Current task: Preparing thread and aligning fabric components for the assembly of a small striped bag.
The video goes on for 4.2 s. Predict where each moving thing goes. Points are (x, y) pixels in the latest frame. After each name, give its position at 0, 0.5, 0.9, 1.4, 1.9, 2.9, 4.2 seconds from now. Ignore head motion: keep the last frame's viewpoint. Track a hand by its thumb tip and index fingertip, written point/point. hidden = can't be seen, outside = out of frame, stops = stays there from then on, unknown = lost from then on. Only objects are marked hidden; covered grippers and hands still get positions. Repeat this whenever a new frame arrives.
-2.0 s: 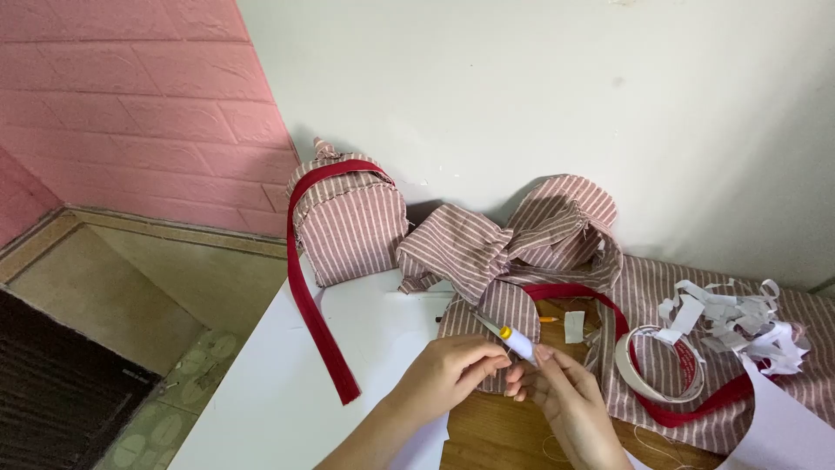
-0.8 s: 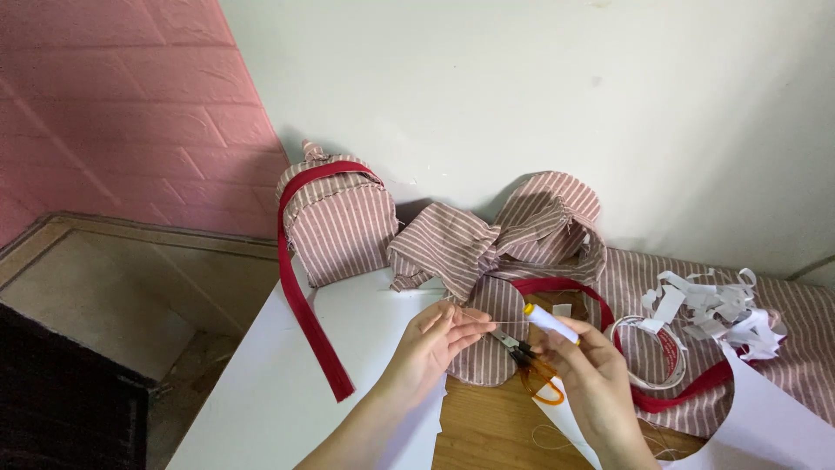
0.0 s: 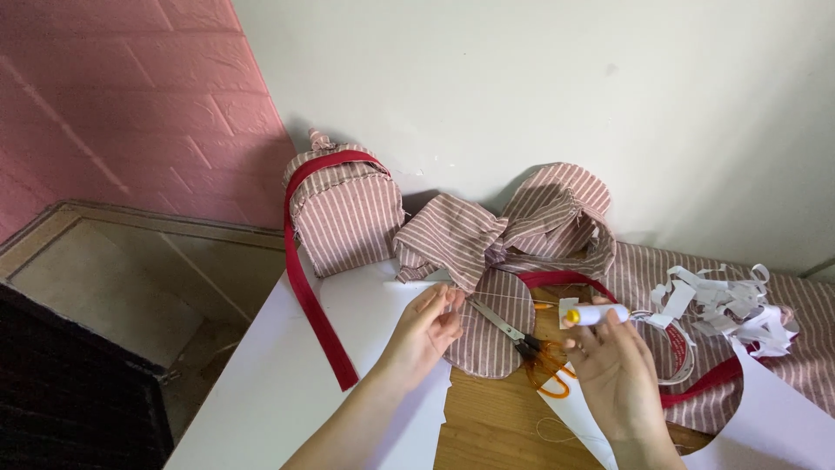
white thread spool with yellow ends: (598, 315) (604, 306) (628, 301) (571, 318) (532, 337) (498, 305) (519, 334)
left hand: (448, 296)/(451, 301) (411, 271)/(421, 276) (383, 255)/(393, 263) (426, 278)/(415, 265) (512, 356)/(508, 326) (473, 305)/(482, 294) (507, 352)/(514, 325)
right hand: (612, 316)/(596, 302) (616, 307)/(607, 299) (637, 304)/(632, 296) (576, 323)/(567, 307) (536, 337)/(529, 319) (541, 336)/(528, 334) (536, 349)/(524, 342)

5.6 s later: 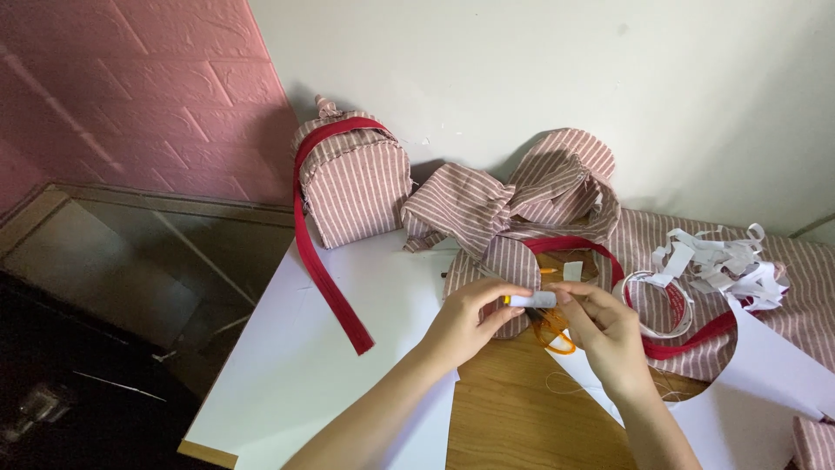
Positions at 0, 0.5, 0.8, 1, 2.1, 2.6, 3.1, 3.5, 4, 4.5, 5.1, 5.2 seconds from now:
white thread spool with yellow ends: (531, 299) (522, 291) (501, 271) (482, 255) (483, 256) (527, 294) (521, 285) (519, 285) (521, 291) (489, 254) (407, 211) (403, 209)
left hand: (519, 314)/(528, 293) (512, 305)/(517, 285) (493, 285)/(496, 262) (476, 268)/(480, 249) (474, 270)/(477, 251) (514, 313)/(519, 283) (513, 311)/(513, 277) (510, 310)/(509, 279) (511, 312)/(513, 282) (478, 270)/(479, 250) (400, 227)/(398, 214) (393, 224)/(395, 213)
right hand: (564, 296)/(549, 288) (610, 282)/(604, 255) (661, 273)/(651, 256) (665, 273)/(658, 260) (595, 285)/(595, 258) (522, 322)/(510, 311) (537, 309)/(526, 299) (526, 317)/(518, 307) (523, 326)/(515, 307) (537, 317)/(528, 317) (697, 278)/(686, 286) (723, 273)/(715, 285)

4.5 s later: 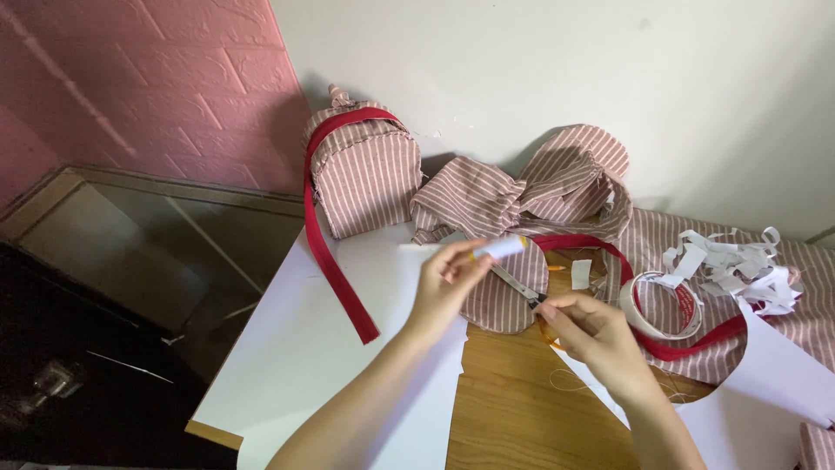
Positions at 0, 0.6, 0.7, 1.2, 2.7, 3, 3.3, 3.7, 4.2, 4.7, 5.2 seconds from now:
white thread spool with yellow ends: (498, 248) (418, 202) (413, 200) (394, 201) (522, 284) (541, 300) (509, 261) (519, 274) (505, 259) (483, 243) (486, 247)
left hand: (487, 264)/(489, 244) (410, 218)/(409, 206) (404, 216)/(406, 205) (383, 213)/(390, 209) (509, 292)/(513, 275) (524, 308)/(528, 289) (496, 274)/(499, 261) (506, 284)/(509, 268) (491, 272)/(496, 258) (464, 249)/(472, 260) (466, 250)/(487, 246)
right hand: (545, 314)/(536, 313) (712, 280)/(700, 287) (739, 275)/(730, 286) (804, 281)/(778, 276) (539, 324)/(529, 281) (524, 327)/(507, 324) (529, 317)/(509, 324) (524, 326)/(502, 317) (529, 320)/(510, 328) (559, 308)/(560, 325) (572, 291)/(566, 302)

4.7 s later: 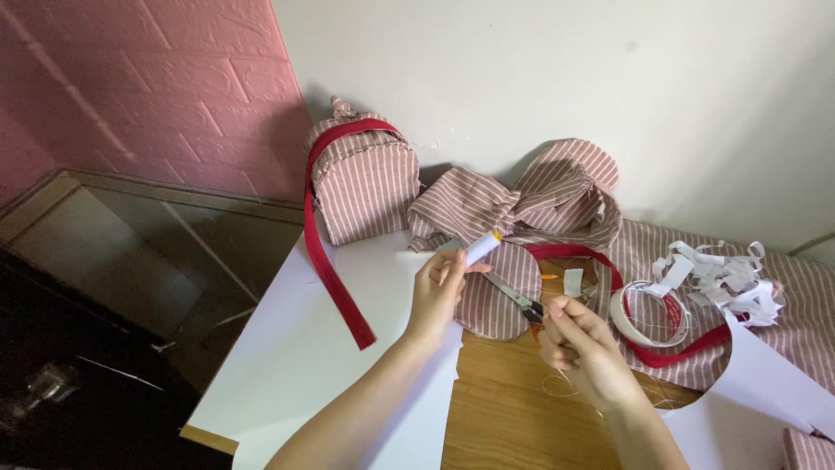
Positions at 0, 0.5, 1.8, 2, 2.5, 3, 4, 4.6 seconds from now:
white thread spool with yellow ends: (480, 248) (483, 252) (514, 280) (502, 268) (487, 254) (492, 256) (511, 336) (473, 259)
left hand: (462, 253)/(469, 265) (464, 255)/(484, 252) (496, 282)/(500, 287) (482, 272)/(493, 280) (465, 260)/(484, 260) (474, 263)/(479, 269) (525, 321)/(474, 323) (473, 264)/(468, 257)
right hand: (553, 312)/(554, 328) (565, 296)/(560, 306) (531, 329)/(520, 341) (551, 317)/(545, 329) (555, 304)/(546, 319) (571, 309)/(562, 319) (581, 303)/(567, 309) (628, 296)/(615, 314)

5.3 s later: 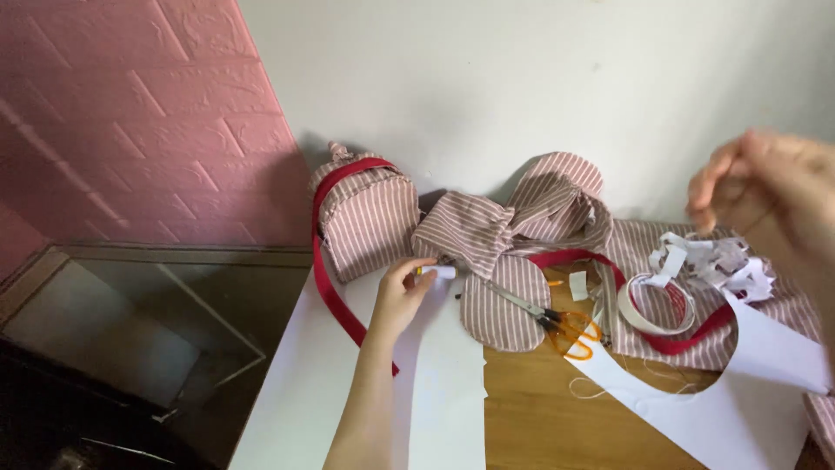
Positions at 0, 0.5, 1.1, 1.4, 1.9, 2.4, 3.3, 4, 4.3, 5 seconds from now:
left hand: (435, 273)/(436, 263) (424, 284)/(429, 277) (429, 284)/(433, 277) (427, 286)/(430, 279) (426, 283)/(427, 278) (436, 254)/(437, 243) (576, 245)/(579, 249) (605, 274)/(604, 271) (609, 271)/(606, 272) (595, 269)/(606, 253)
right hand: (744, 142)/(712, 181) outside outside outside unknown

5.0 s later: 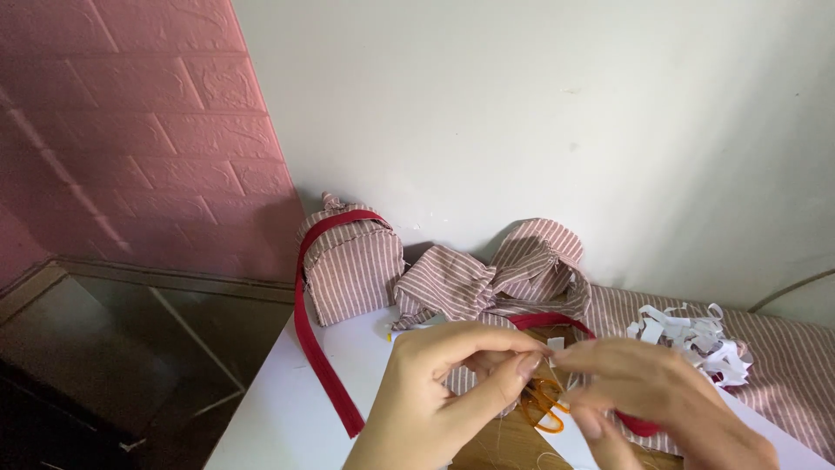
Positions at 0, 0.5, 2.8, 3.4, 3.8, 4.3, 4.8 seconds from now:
white thread spool with yellow ends: (398, 336) hidden (438, 331) (482, 351) (450, 327) (428, 318) (415, 313)
left hand: (530, 364)/(542, 349) (526, 360)/(537, 350) (447, 344)/(446, 313) (481, 368)/(480, 342) (441, 330)/(460, 325) (418, 318)/(441, 319) (408, 313)/(418, 315)
right hand: (590, 419)/(586, 442) (570, 429)/(568, 443) (653, 443)/(663, 356) (516, 372)/(494, 375) (543, 377)/(531, 391) (605, 347)/(587, 359) (636, 346)/(698, 343)

